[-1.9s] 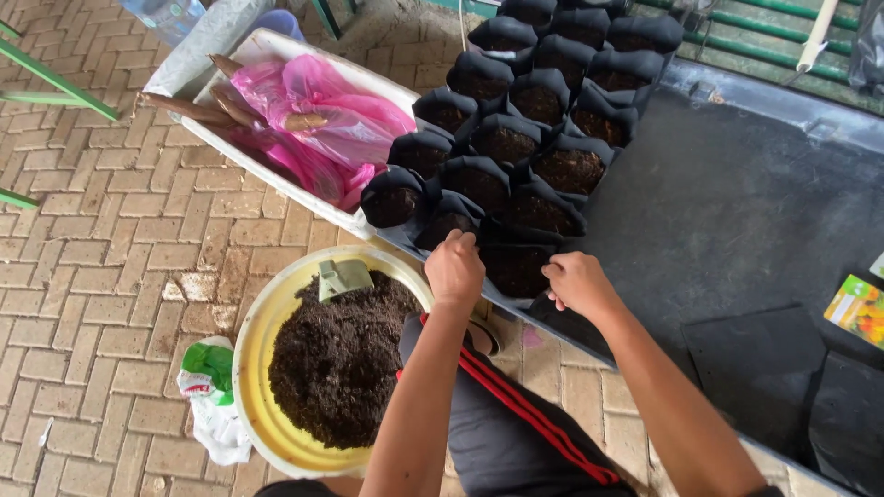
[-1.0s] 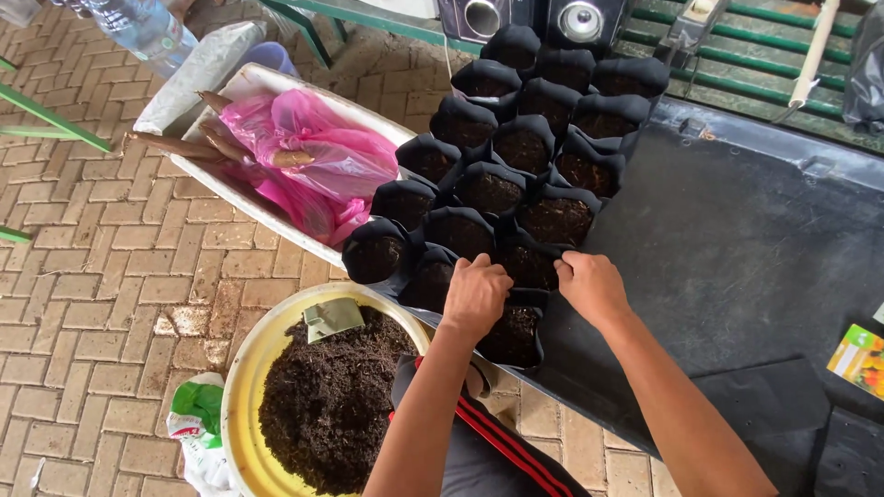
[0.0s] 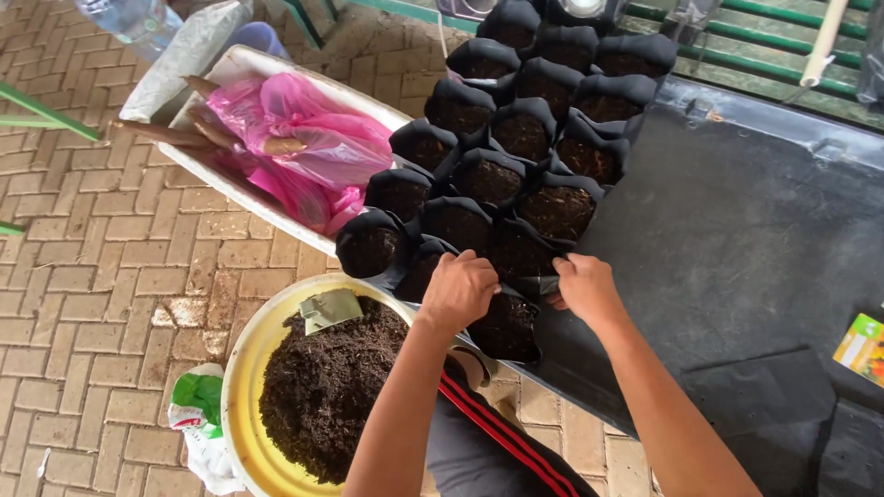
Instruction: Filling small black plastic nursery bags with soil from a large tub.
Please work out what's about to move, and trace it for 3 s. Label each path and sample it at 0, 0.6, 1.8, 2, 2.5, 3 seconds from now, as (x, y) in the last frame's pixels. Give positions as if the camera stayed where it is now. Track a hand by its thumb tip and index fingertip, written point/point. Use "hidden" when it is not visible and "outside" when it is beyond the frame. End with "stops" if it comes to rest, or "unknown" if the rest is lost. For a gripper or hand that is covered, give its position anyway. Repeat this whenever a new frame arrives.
soil-filled black nursery bag: (506, 327) (509, 324) (524, 332) stops
soil-filled black nursery bag: (522, 257) (543, 265) stops
soil-filled black nursery bag: (558, 210) (558, 210) (553, 205) (552, 199) (566, 201) (572, 227)
left hand: (500, 295)/(495, 282) (472, 298)/(465, 300) (532, 215)/(517, 205) (517, 208)/(517, 203) (533, 191)/(526, 189) (538, 171)/(538, 176)
right hand: (558, 262)/(558, 277) (539, 321)/(545, 344) (579, 207)/(591, 233) (586, 208)/(584, 222) (590, 212)/(594, 234) (608, 157)/(605, 175)

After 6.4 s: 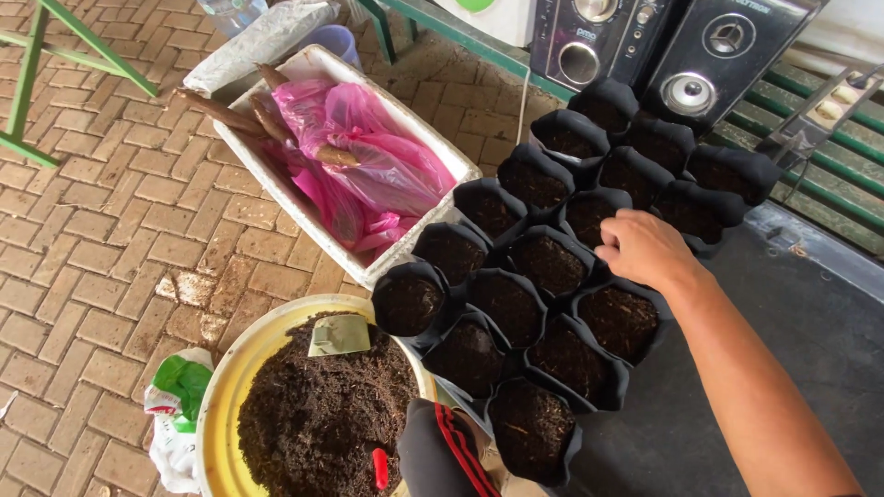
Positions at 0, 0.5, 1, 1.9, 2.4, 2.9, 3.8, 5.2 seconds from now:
black plastic nursery bag: hidden hidden hidden outside outside outside (371, 467) (360, 485)
right hand: (599, 247)/(619, 248) (622, 243)/(628, 247) (599, 263)/(611, 262) outside outside outside (407, 420)/(402, 422) (376, 468)/(377, 469)

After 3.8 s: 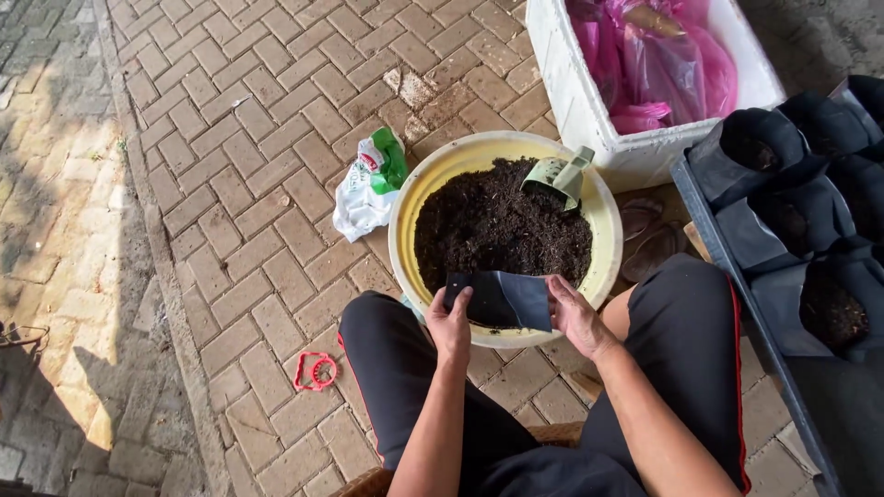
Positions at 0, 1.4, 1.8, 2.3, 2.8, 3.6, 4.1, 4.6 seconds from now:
black plastic nursery bag: (499, 300) (484, 308) (480, 304) (486, 294) (483, 282) (498, 275) (534, 292) (524, 276)
left hand: (467, 289)/(465, 286) (479, 310)/(487, 290) (471, 310)/(462, 300) (455, 294)/(457, 288) (468, 276)/(462, 278) (493, 294)/(501, 300) (508, 286)/(526, 263) (484, 231)/(471, 219)
right hand: (556, 277)/(538, 280) (498, 303)/(501, 304) (511, 299)/(510, 307) (529, 280)/(531, 286) (489, 297)/(485, 299) (482, 292)/(478, 293) (524, 306)/(516, 298) (516, 293)/(508, 282)

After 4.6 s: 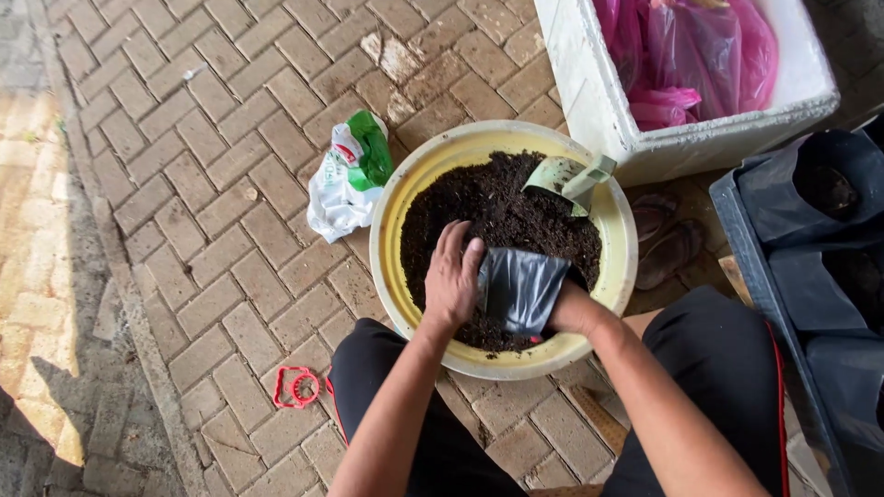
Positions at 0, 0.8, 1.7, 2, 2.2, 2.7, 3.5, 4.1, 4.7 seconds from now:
black plastic nursery bag: (525, 290) (452, 201) (419, 194) (400, 201) (414, 186) (421, 182) (434, 189) (428, 198) (426, 202)
red-handled trowel: (533, 337) (533, 337) (486, 292) (475, 282) (473, 283) (465, 287) (461, 300) (492, 273) (462, 325)
left hand: (478, 241)/(462, 222) (410, 227)/(417, 223) (374, 221)/(377, 213) (373, 228)/(377, 223) (375, 218)/(381, 207) (385, 216)/(389, 208) (388, 221)/(393, 218) (382, 228)/(388, 224) (386, 231)/(389, 229)
right hand: (515, 306)/(506, 293) (539, 204)/(533, 204) (480, 279)/(480, 280) (496, 293)/(492, 297) (464, 259)/(464, 261) (495, 307)/(492, 313) (487, 325)/(489, 328) (519, 283)/(522, 287) (495, 338)/(498, 344)

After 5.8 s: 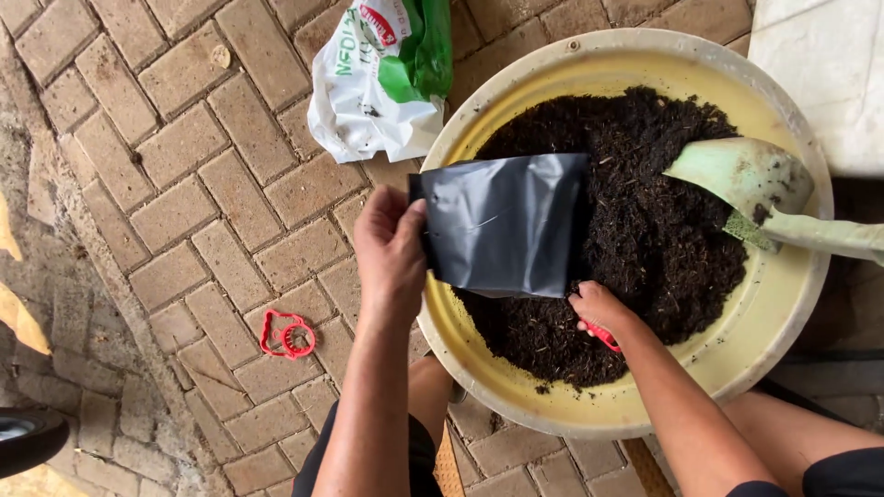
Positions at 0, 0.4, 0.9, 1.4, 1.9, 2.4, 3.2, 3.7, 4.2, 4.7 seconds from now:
black plastic nursery bag: (500, 225) (462, 229) (505, 244) (578, 277) (627, 272) (617, 274) (562, 217) (546, 218) (540, 220) (603, 273)
red-handled trowel: (591, 326) (591, 325) (747, 347) (740, 333) (735, 333) (757, 381) (623, 329) (606, 323) (823, 367) (879, 356)
left hand: (423, 199)/(422, 210) (395, 206)/(392, 213) (429, 208)/(430, 219) (508, 225)/(506, 232) (574, 217)/(590, 211) (536, 216)/(595, 240) (430, 189)/(494, 178) (444, 187)/(475, 184) (455, 183)/(491, 184) (542, 208)/(587, 231)
right hand: (574, 298)/(578, 300) (586, 305)/(585, 297) (738, 320)/(726, 329) (717, 303)/(693, 304) (692, 284)/(687, 313) outside/(838, 431) (570, 270)/(581, 246) (592, 298)/(593, 286) (829, 324)/(816, 325) (875, 285)/(862, 298)

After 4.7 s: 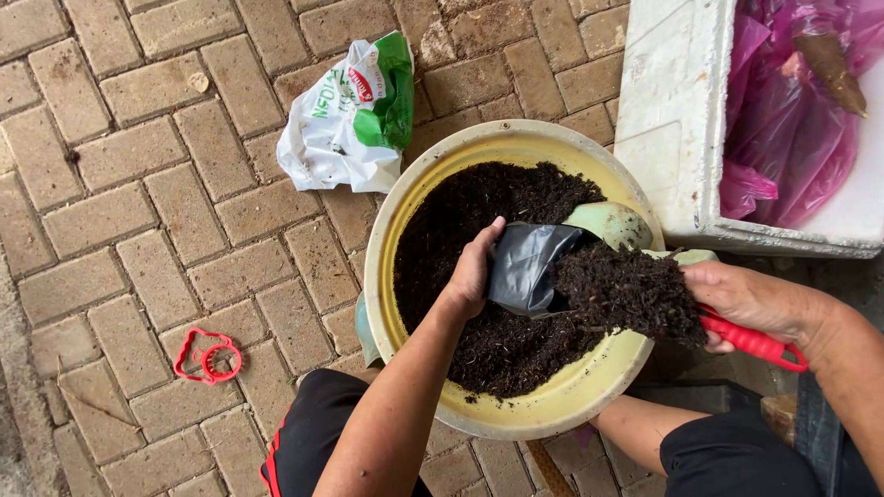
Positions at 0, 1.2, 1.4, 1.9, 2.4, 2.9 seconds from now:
black plastic nursery bag: (536, 268) (551, 261) (548, 261) (542, 255) (540, 247) (544, 243)
red-handled trowel: (688, 315) (610, 264) (629, 260) (576, 304) (533, 340) (533, 340)
left hand: (499, 218)/(524, 243) (481, 224)/(529, 250) (478, 222)/(526, 251) (468, 209)/(504, 227) (450, 203)/(501, 212) (466, 206)/(499, 219)
right hand: (681, 276)/(679, 292) (637, 276)/(642, 275) (680, 302)/(679, 290) (536, 349)/(535, 334) (608, 264)/(613, 248) (622, 270)/(608, 281)

